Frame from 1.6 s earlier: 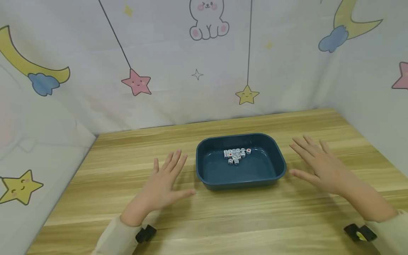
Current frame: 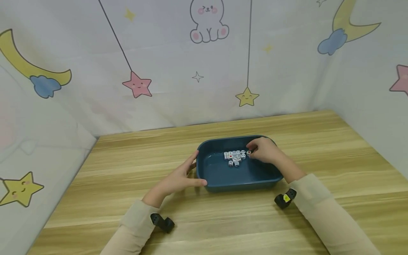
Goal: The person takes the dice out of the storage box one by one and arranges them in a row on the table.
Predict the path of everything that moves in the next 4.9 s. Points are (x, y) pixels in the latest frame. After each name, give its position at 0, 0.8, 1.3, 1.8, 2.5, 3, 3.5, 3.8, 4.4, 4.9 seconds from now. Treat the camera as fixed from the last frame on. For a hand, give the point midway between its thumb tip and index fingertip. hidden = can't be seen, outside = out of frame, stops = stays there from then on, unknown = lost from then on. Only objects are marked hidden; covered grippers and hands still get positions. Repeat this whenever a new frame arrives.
small white die: (249, 152) (248, 154) (253, 144) (284, 148) (289, 165) stops
right hand: (244, 150) (243, 156) (248, 144) (277, 148) (282, 165) (283, 166) (280, 147) (259, 145) (241, 152) (240, 156)

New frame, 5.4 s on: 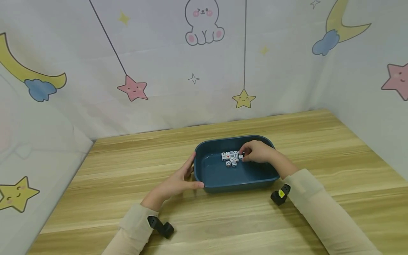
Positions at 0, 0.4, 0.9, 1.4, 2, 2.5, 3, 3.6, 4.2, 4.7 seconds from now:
small white die: (241, 157) (242, 158) (243, 157) (261, 143) (291, 157) (293, 164) stops
right hand: (238, 157) (239, 159) (240, 158) (256, 145) (285, 159) (287, 165) (285, 166) (285, 167) (287, 162) (276, 146)

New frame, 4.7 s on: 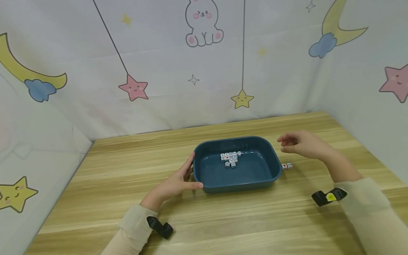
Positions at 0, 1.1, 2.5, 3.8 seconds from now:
small white die: (233, 164) (233, 164) (237, 169) (256, 155)
right hand: (274, 146) (233, 158) (234, 169) (252, 156)

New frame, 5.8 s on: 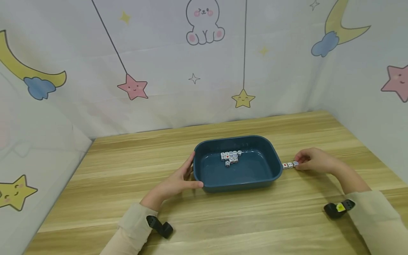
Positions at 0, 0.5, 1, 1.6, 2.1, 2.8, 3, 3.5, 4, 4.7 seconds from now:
small white die: (235, 160) (235, 160) (235, 160) (235, 160) (235, 160) (235, 160) (236, 160) (237, 161) (239, 164) (251, 152)
right hand: (290, 165) (289, 165) (288, 152) (259, 146) (239, 150) (232, 159) (232, 160) (233, 162) (235, 165) (247, 154)

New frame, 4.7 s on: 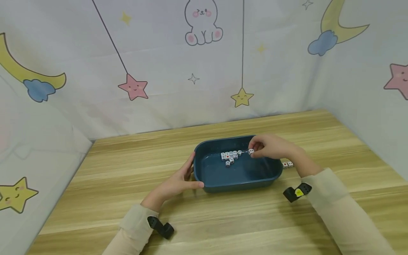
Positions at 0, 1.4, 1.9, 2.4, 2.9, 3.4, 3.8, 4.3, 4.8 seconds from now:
small white die: (251, 151) (303, 157) (302, 162) stops
right hand: (247, 154) (295, 159) (294, 163) (293, 164) (294, 164) (292, 148) (270, 142) (244, 146) (230, 156)

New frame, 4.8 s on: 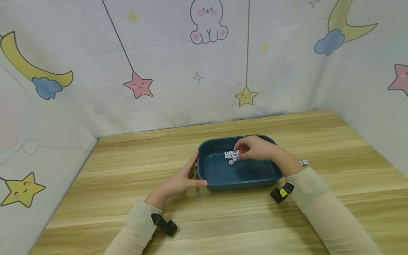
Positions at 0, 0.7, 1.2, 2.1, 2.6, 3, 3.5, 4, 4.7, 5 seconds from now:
small white die: (235, 159) (235, 160) (237, 162) (248, 152) (277, 143) (298, 146) (311, 152) (312, 157) (310, 160) (311, 161)
right hand: (233, 155) (231, 160) (233, 162) (244, 154) (271, 146) (291, 149) (303, 154) (305, 159) stops

